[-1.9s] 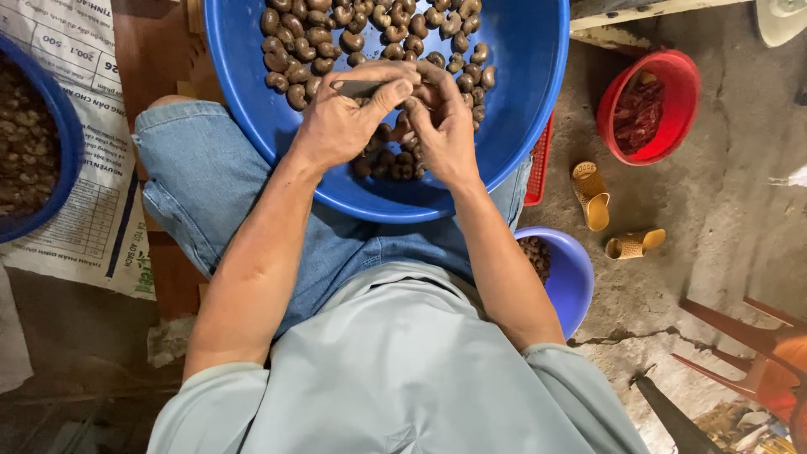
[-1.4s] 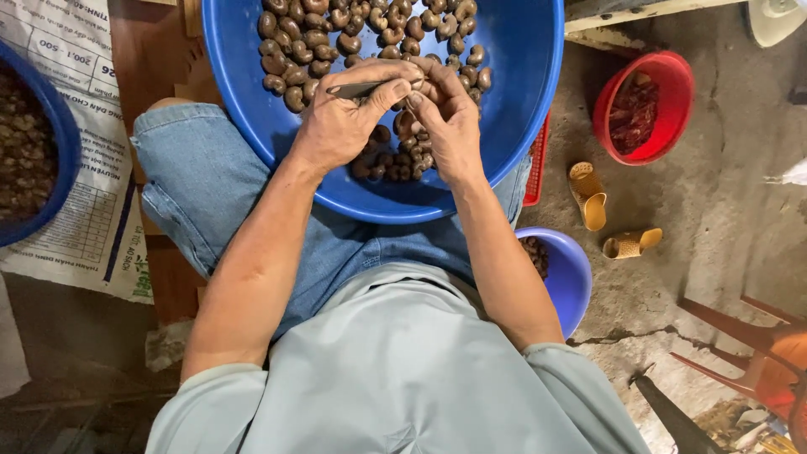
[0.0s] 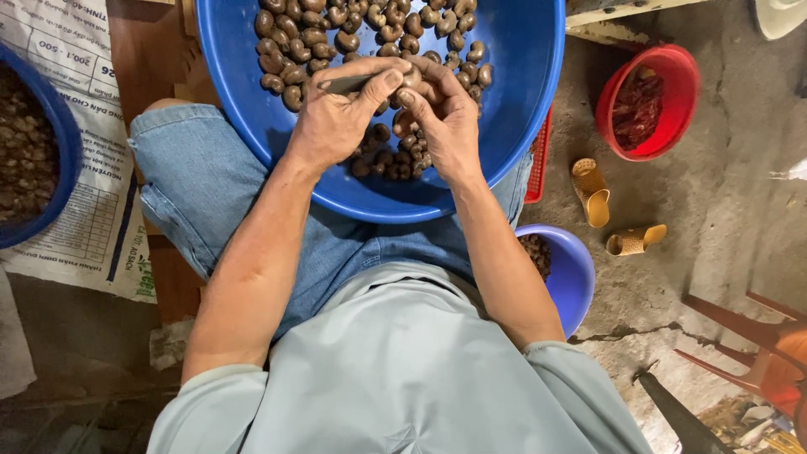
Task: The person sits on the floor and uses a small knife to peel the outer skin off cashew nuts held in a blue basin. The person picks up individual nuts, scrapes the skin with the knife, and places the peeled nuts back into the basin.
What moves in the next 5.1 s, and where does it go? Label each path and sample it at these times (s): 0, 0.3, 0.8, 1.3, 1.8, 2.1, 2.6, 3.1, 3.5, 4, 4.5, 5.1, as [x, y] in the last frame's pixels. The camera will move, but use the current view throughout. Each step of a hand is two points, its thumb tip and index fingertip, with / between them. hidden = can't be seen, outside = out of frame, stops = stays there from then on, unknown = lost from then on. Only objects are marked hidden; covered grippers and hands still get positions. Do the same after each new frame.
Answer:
brown cashew nut: [411, 77] [409, 76] [410, 77] [413, 78] [411, 78] [410, 76] [410, 81] [406, 82] [406, 82] [402, 89] stops
right hand: [403, 94]/[407, 61] [402, 93]/[407, 59] [406, 95]/[407, 59] [406, 92]/[408, 60] [403, 92]/[407, 58] [399, 92]/[406, 60] [401, 95]/[407, 61] [394, 97]/[401, 65] [395, 98]/[402, 65] [389, 103]/[398, 72] stops

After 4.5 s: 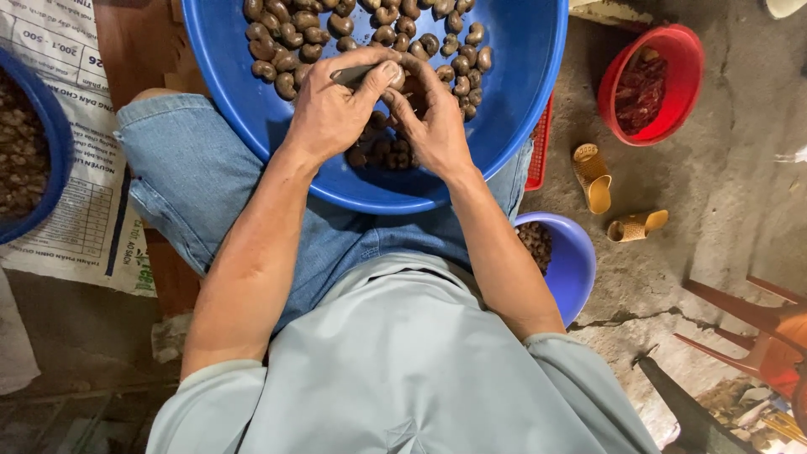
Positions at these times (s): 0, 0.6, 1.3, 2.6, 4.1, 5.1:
small knife: [353, 76] [351, 73] [351, 73] [354, 75] [345, 70] [326, 49]
left hand: [393, 69]/[399, 55] [390, 66]/[395, 53] [389, 66]/[396, 60] [389, 69]/[395, 66] [387, 67]/[396, 60] [373, 40]/[378, 30]
right hand: [385, 92]/[393, 57] [384, 95]/[395, 56] [384, 96]/[395, 57] [383, 99]/[392, 59] [393, 87]/[405, 57] [564, 169]/[580, 153]

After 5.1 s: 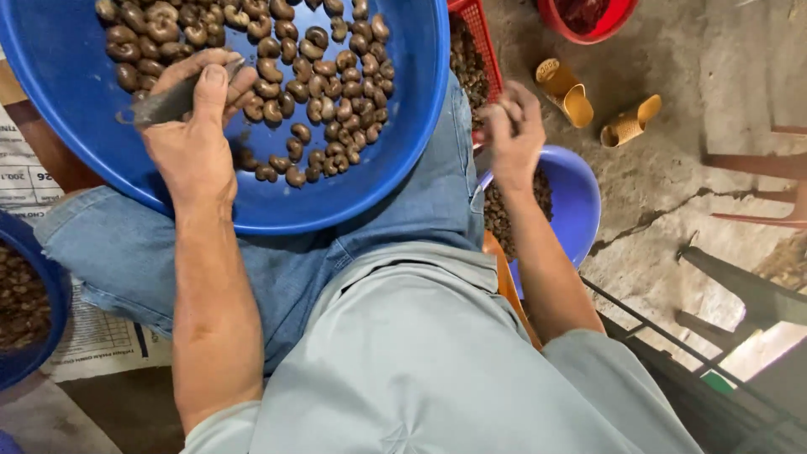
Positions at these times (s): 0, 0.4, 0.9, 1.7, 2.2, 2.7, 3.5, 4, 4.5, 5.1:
small knife: [174, 101] [152, 107] [128, 102] [164, 100] [284, 211] [316, 281] [327, 266] [332, 259] [284, 287] [122, 290]
brown cashew nut: hidden hidden hidden hidden [330, 161] [340, 201] [398, 169] hidden hidden hidden
left hand: [217, 71]/[219, 58] [186, 84]/[186, 57] [162, 81]/[151, 55] [185, 82]/[182, 53] [315, 191]/[313, 164] [344, 255]/[343, 237] [343, 225]/[354, 197] [351, 250]/[346, 233] [302, 270]/[283, 245] [131, 265]/[129, 237]
right hand: [494, 109]/[504, 85] [524, 199]/[541, 193] [323, 60]/[314, 33] [278, 95]/[269, 76] [339, 156]/[331, 140] [355, 203]/[345, 180] [408, 181]/[409, 152] [511, 165]/[515, 146] [505, 217]/[507, 228] [487, 144]/[485, 114]

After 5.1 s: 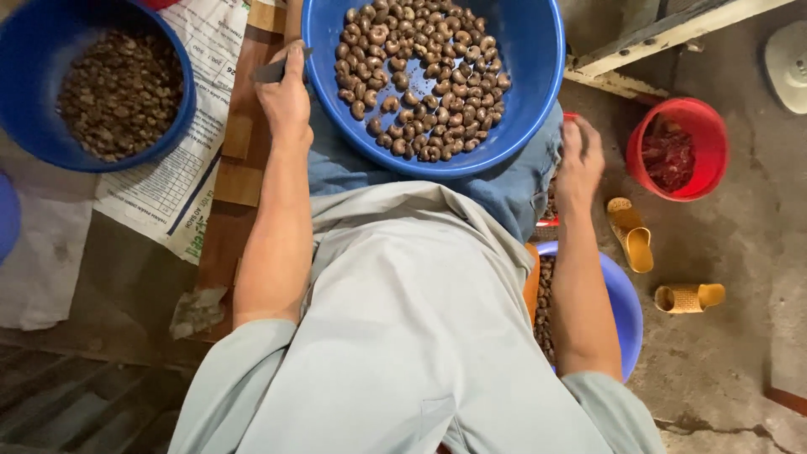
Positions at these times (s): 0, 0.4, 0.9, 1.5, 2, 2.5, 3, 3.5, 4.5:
small knife: [274, 71] [258, 75] outside [218, 144] [105, 177] [103, 154] [128, 165] [175, 191] [262, 144]
large blue basin of cashews: [432, 61] [418, 61] outside [431, 113] [329, 106] [341, 107] [374, 104] [422, 104] [397, 123]
left hand: [297, 52]/[305, 46] [293, 45]/[288, 44] outside [254, 135]/[269, 132] [142, 151]/[166, 150] [149, 140]/[168, 137] [175, 149]/[190, 142] [231, 178]/[249, 172] [309, 122]/[316, 104]
right hand: [568, 128]/[572, 122] [515, 119]/[529, 103] unknown

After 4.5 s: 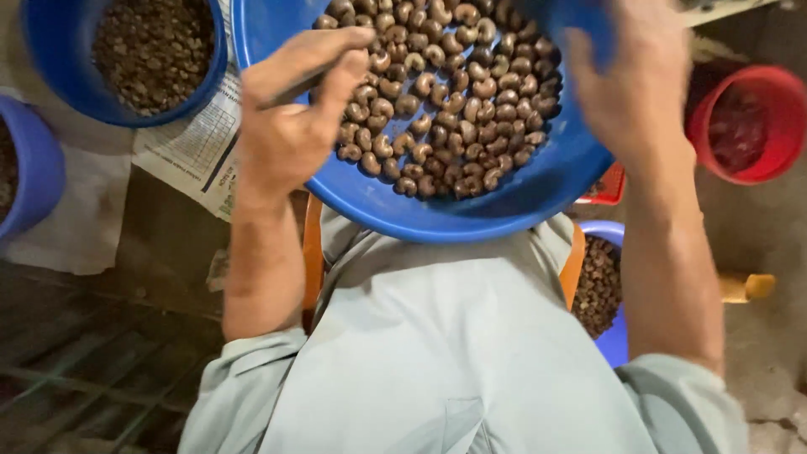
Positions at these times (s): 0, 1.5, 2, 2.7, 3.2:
small knife: [303, 86] [421, 159] [418, 154] [399, 145] [336, 119]
left hand: [356, 60]/[364, 38] [471, 145]/[488, 118] [470, 142]/[486, 114] [452, 129]/[464, 116] [384, 99]/[395, 92]
right hand: [570, 36]/outside [480, 143]/[515, 122] [479, 147]/[484, 124] [629, 165]/[637, 157] [598, 259]/[610, 264]

